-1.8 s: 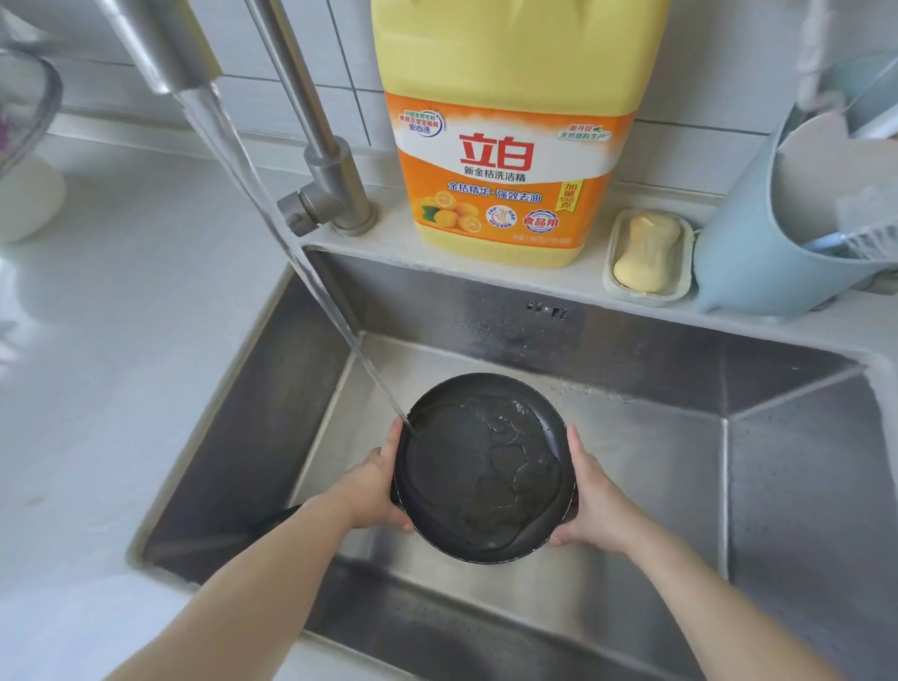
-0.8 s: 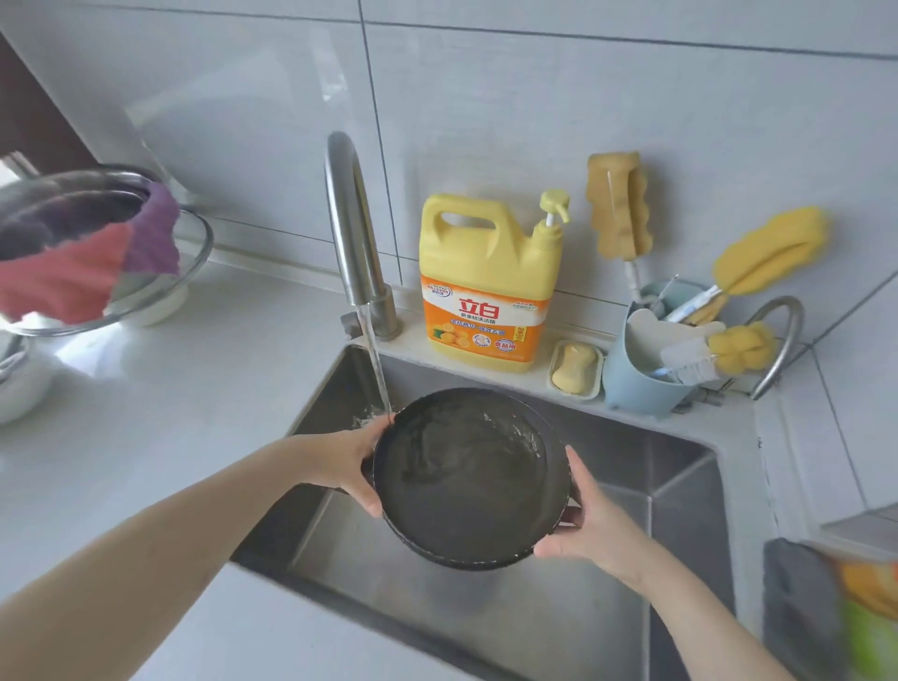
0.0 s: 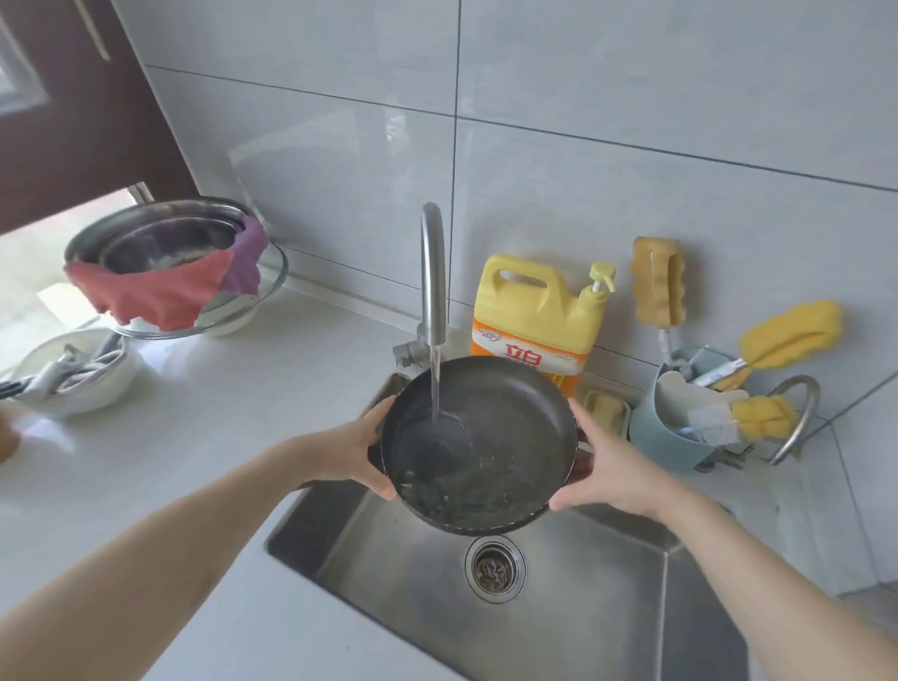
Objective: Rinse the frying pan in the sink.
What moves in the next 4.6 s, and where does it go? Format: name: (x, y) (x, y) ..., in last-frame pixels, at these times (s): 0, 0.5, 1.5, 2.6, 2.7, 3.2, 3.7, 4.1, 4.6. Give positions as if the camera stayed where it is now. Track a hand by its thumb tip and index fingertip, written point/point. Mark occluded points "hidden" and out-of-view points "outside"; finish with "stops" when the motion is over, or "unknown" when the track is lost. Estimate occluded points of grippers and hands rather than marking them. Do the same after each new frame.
black frying pan: (478, 445) (464, 446) (603, 404) (441, 496) (436, 484) (480, 456) (460, 470) (522, 443) (579, 398)
left hand: (395, 504)/(408, 399) (382, 481)/(406, 374) (494, 439)/(467, 389) (349, 511)/(388, 438) (349, 489)/(391, 400) (395, 517)/(412, 410) (376, 496)/(409, 390) (461, 492)/(427, 384) (472, 426)/(448, 355)
right hand: (542, 514)/(554, 391) (516, 538)/(546, 420) (637, 477)/(732, 404) (500, 591)/(514, 483) (479, 592)/(514, 477) (544, 525)/(560, 389) (496, 575)/(547, 459) (572, 523)/(627, 416) (633, 460)/(713, 400)

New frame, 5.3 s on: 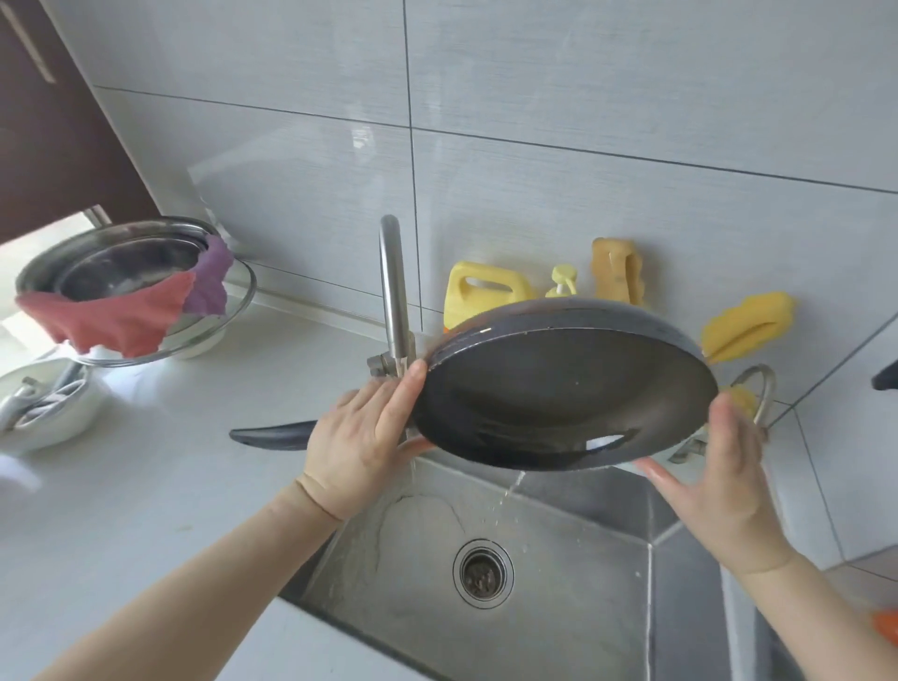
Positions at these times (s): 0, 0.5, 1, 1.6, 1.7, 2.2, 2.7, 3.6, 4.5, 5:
black frying pan: (564, 386) (491, 504) (412, 494) (483, 473) (482, 492) (430, 451) (485, 485) (572, 395) (500, 449) (404, 456)
left hand: (448, 428)/(417, 349) (392, 540)/(419, 430) (331, 505)/(370, 407) (386, 527)/(402, 426) (375, 531)/(416, 453) (351, 472)/(387, 365) (390, 524)/(413, 421) (460, 442)/(448, 341) (411, 492)/(375, 419) (334, 507)/(290, 444)
right hand: (634, 445)/(700, 381) (583, 570)/(566, 445) (480, 585)/(483, 473) (574, 516)/(533, 410) (576, 531)/(533, 443) (484, 552)/(505, 447) (577, 548)/(540, 435) (631, 480)/(717, 399) (573, 508)/(623, 432) (487, 513)/(494, 416)

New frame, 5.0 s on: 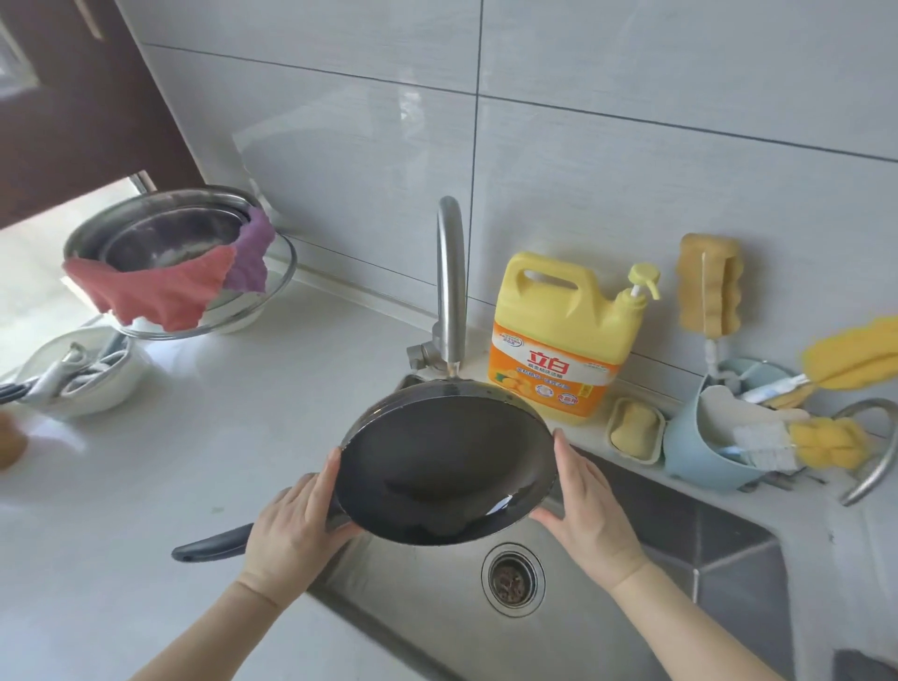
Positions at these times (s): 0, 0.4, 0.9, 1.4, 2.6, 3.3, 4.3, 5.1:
black frying pan: (446, 462) (442, 448) (528, 443) (429, 452) (651, 474) (493, 486) (523, 453) (476, 453)
left hand: (370, 512)/(328, 440) (369, 500)/(329, 431) (442, 472)/(419, 394) (362, 501)/(318, 433) (512, 486)/(496, 414) (408, 514)/(378, 434) (424, 462)/(386, 378) (397, 487)/(361, 414)
right hand: (530, 530)/(546, 428) (523, 506)/(538, 412) (599, 518)/(643, 431) (517, 515)/(537, 420) (743, 548)/(828, 487) (572, 582)/(596, 452) (585, 502)/(638, 430) (558, 524)/(587, 428)

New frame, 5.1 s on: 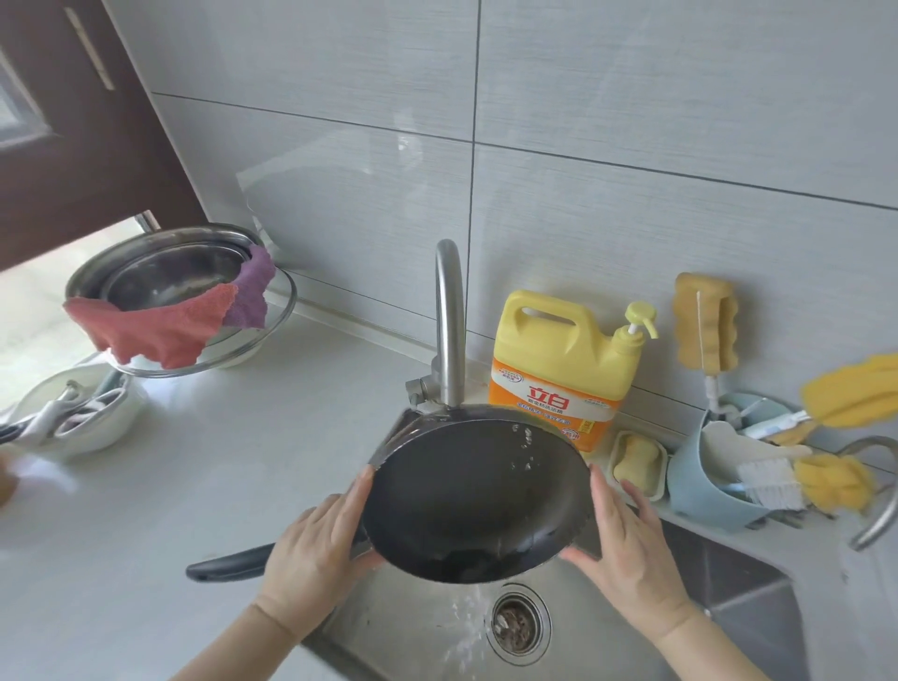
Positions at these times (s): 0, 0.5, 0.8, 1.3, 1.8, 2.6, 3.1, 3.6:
black frying pan: (477, 494) (603, 464) (684, 431) (739, 437) (536, 532) (502, 502) (469, 498) (444, 496)
left hand: (396, 533)/(359, 457) (484, 497)/(454, 418) (500, 452)/(468, 379) (511, 465)/(485, 390) (438, 565)/(401, 479) (407, 518)/(374, 444) (377, 535)/(339, 454) (366, 537)/(329, 463)
right hand: (562, 568)/(589, 467) (686, 524)/(764, 462) (789, 512)/outside (874, 537)/outside (612, 570)/(667, 499) (561, 548)/(605, 461) (553, 565)/(576, 462) (529, 566)/(544, 455)

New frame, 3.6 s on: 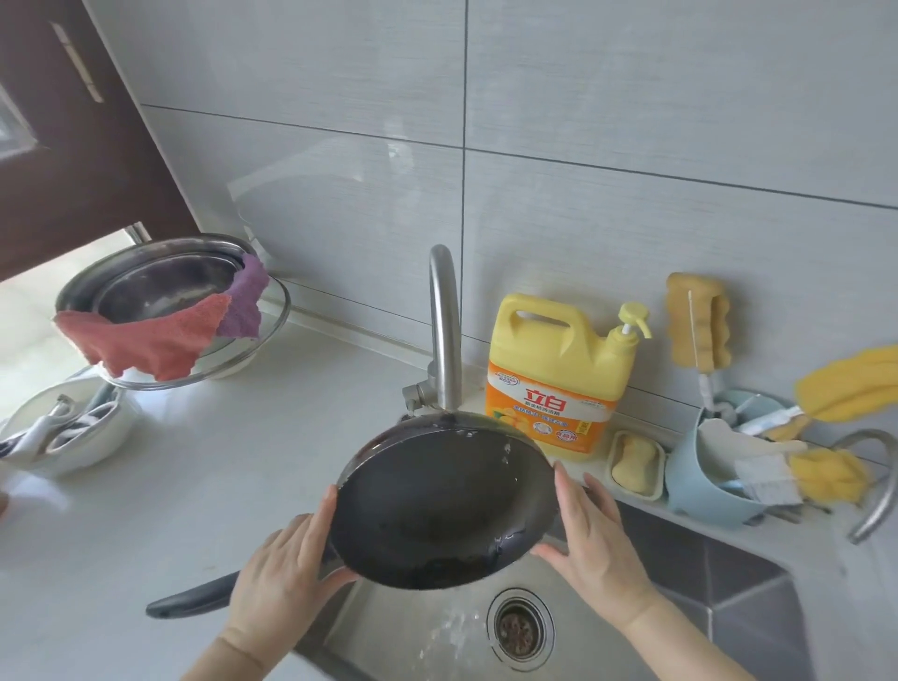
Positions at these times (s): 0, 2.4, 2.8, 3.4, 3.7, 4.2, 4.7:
black frying pan: (443, 501) (483, 577) (445, 536) (570, 491) (630, 474) (782, 415) (763, 440)
left hand: (366, 546)/(327, 471) (381, 596)/(427, 497) (354, 553)/(395, 430) (493, 569)/(448, 437) (531, 546)/(474, 418) (551, 475)/(531, 360) (571, 503)/(546, 379)
right hand: (530, 569)/(543, 457) (598, 626)/(548, 545) (516, 638)/(518, 508) (670, 555)/(696, 423) (736, 549)/(820, 439) (869, 537)/outside (848, 553)/outside

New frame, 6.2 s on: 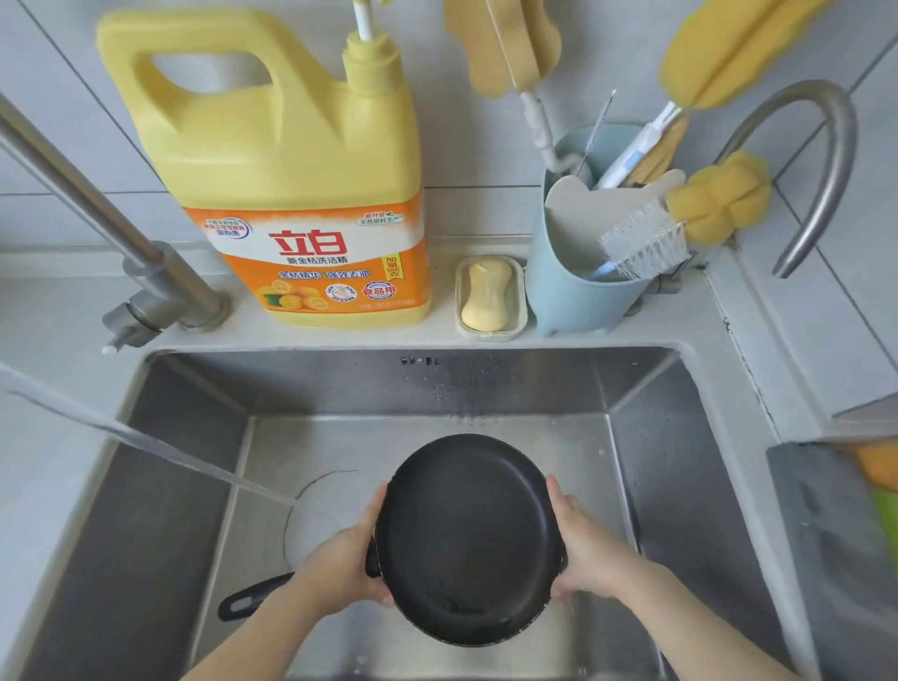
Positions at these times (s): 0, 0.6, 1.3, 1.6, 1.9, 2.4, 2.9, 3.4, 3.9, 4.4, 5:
black frying pan: (469, 539) (471, 537) (471, 534) (470, 536) (469, 536) (459, 531) (493, 592) (512, 605) hidden hidden hidden
left hand: (393, 602)/(387, 477) (148, 443)/(167, 432) (97, 328)/(122, 332) (382, 594)/(343, 494) (389, 618)/(369, 495) (373, 608)/(356, 467) outside/(345, 442) outside/(81, 272) unknown
right hand: (545, 595)/(548, 469) (549, 599)/(545, 471) (547, 598)/(546, 468) (548, 600)/(543, 470) (548, 602)/(547, 465) (544, 610)/(549, 453) outside/(654, 439) outside unknown

